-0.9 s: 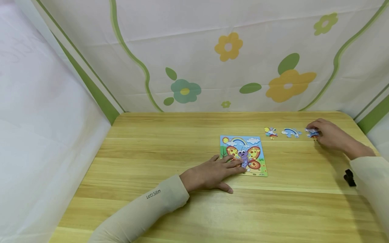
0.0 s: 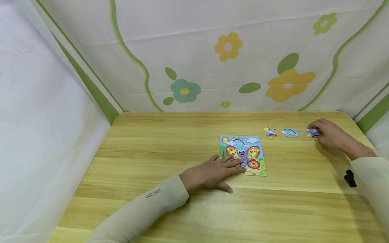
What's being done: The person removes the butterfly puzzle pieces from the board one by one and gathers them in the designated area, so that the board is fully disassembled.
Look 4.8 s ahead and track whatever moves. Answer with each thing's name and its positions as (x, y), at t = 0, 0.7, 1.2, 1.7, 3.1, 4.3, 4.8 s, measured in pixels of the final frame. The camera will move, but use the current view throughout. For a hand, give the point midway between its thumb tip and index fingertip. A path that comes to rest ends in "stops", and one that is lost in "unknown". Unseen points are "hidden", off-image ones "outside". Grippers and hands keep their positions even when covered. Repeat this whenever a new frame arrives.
right hand: (316, 132) (291, 128) (262, 134) (247, 139) (230, 152) stops

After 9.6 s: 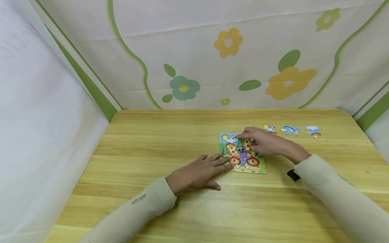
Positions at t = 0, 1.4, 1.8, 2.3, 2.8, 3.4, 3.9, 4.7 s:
tree and yellow wing puzzle piece: (244, 144) (273, 144) stops
right hand: (244, 142) (274, 143) stops

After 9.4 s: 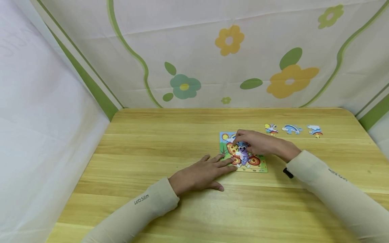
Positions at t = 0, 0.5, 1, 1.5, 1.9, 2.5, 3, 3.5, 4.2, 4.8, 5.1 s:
purple butterfly face puzzle piece: (243, 148) (243, 148) (244, 148) (253, 146) (271, 145) (292, 144) (297, 144) stops
right hand: (240, 148) (240, 148) (241, 147) (251, 144) (270, 142) (291, 141) (296, 141) stops

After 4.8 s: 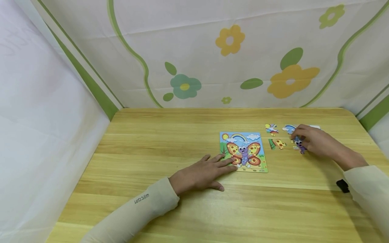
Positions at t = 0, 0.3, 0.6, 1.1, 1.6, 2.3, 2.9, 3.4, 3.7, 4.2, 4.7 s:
right hand: (299, 142) (297, 140) (285, 139) (260, 143) (249, 150) stops

